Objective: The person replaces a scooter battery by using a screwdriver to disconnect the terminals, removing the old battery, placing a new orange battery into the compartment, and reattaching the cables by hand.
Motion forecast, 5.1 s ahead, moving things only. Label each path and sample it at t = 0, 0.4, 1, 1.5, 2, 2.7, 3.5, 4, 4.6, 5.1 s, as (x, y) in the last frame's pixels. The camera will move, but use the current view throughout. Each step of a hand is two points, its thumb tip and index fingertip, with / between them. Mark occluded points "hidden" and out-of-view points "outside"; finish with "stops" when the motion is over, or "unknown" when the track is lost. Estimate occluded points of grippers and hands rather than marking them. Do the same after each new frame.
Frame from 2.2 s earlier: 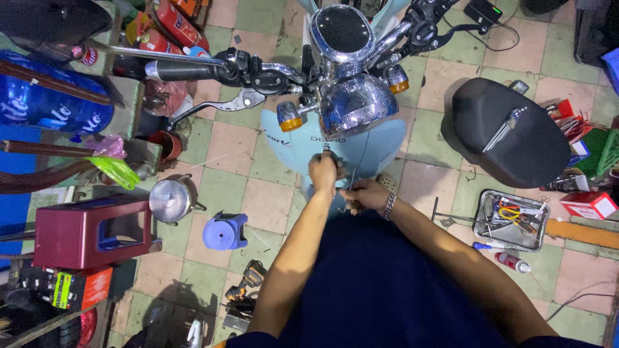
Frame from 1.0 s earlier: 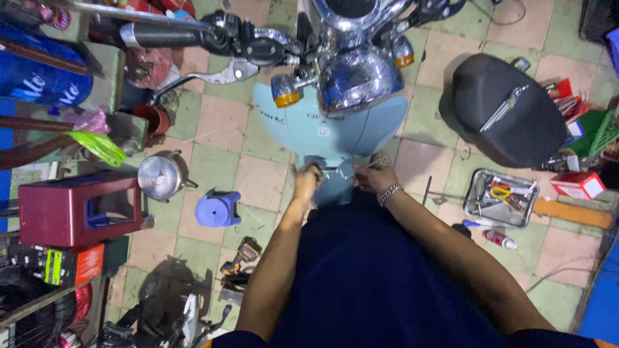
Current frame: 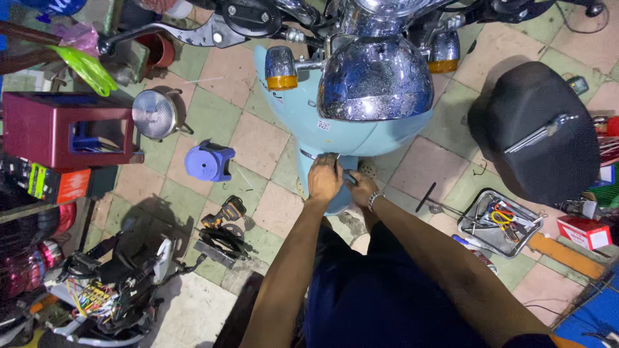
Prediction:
screwdriver with silver shaft: (348, 177) (345, 174) (356, 173) (353, 170) (353, 161) (322, 162) (321, 161) (307, 162) (292, 163) (280, 164)
left hand: (337, 162)/(334, 158) (340, 165)/(332, 159) (335, 158)/(334, 160) (333, 158)/(332, 157) (324, 171)/(328, 175) (294, 145)/(294, 148) (297, 145)/(301, 148) (304, 152)/(310, 156) (274, 172)/(285, 169) (270, 178)/(273, 174)
right hand: (346, 181)/(347, 172) (343, 175)/(341, 171) (362, 177)/(364, 181) (357, 174)/(360, 176) (351, 161)/(350, 166) (326, 169)/(330, 166) (324, 160)/(332, 167) (265, 164)/(275, 160) (288, 156)/(294, 158) (288, 153)/(289, 157)

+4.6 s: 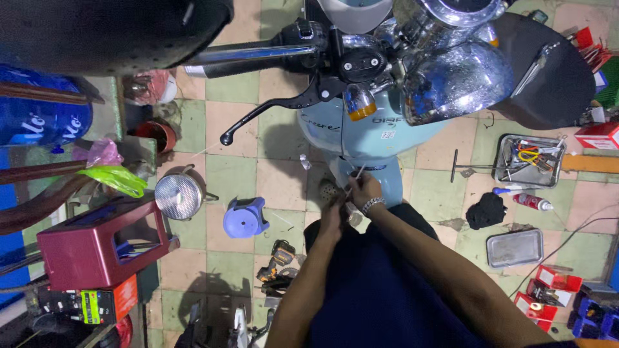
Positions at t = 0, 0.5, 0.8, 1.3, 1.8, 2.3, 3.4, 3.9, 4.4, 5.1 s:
screwdriver with silver shaft: (354, 182) (347, 187) (344, 191) (348, 195) (346, 189) (346, 185) (350, 185) stops
left hand: (340, 196)/(347, 190) (348, 201)/(347, 198) (352, 197)/(350, 201) (355, 199)/(353, 198) (347, 191)/(355, 190) (345, 192)/(351, 197) (350, 197)/(360, 197) (349, 192)/(356, 195) (347, 191)/(354, 200) (366, 198)/(349, 200)

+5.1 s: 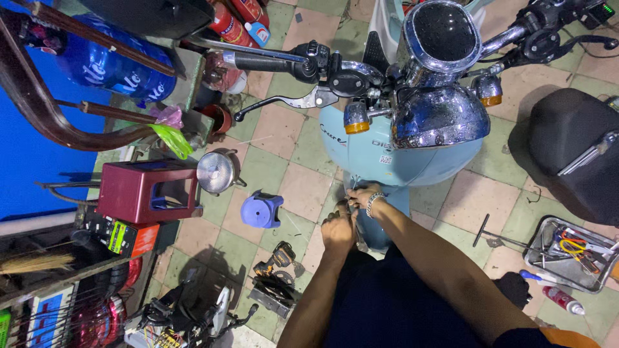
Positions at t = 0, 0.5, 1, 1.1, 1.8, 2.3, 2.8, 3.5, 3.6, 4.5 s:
left hand: (355, 214)/(341, 212) (350, 211)/(343, 216) (356, 214)/(335, 208) (351, 213)/(340, 211) (340, 203)/(346, 213) (341, 205)/(348, 217) (340, 209)/(350, 219) (339, 208)/(351, 218) (344, 209)/(354, 219) (356, 185)/(354, 185)

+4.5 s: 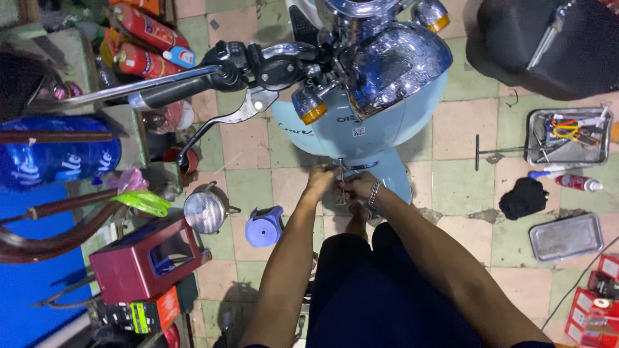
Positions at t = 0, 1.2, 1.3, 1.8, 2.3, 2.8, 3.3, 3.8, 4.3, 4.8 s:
screwdriver with silver shaft: (342, 183) (342, 178) (342, 179) (346, 179) (342, 185) (377, 182) (376, 175) (384, 192) (387, 192) (390, 175)
left hand: (342, 169)/(340, 169) (335, 161)/(342, 165) (335, 159)/(344, 164) (349, 165)/(340, 169) (342, 163)/(338, 163) (354, 173)/(359, 180) (382, 161)/(376, 166) (385, 159)/(376, 163) (389, 163)/(379, 169) (389, 164)/(379, 168)
right hand: (339, 183)/(339, 181) (340, 189)/(349, 188) (340, 188)/(347, 188) (339, 188)/(342, 189) (336, 189)/(344, 187) (375, 187)/(373, 196) (375, 184)/(373, 188) (390, 189)/(382, 195) (382, 195)/(387, 192) (385, 198)/(390, 176)

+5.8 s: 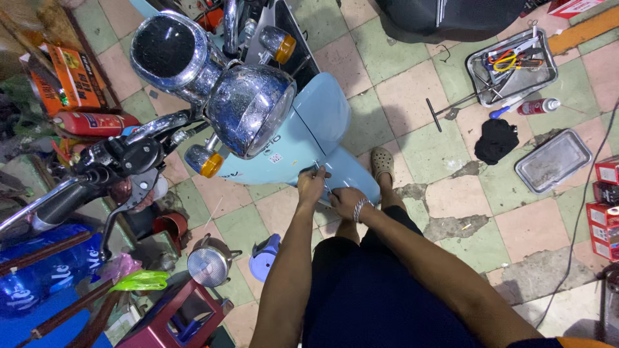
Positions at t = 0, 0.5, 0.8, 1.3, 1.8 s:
screwdriver with silver shaft: (331, 192) (328, 187) stops
right hand: (330, 197)/(336, 199) (328, 195)/(340, 193) (327, 185)/(330, 185) stops

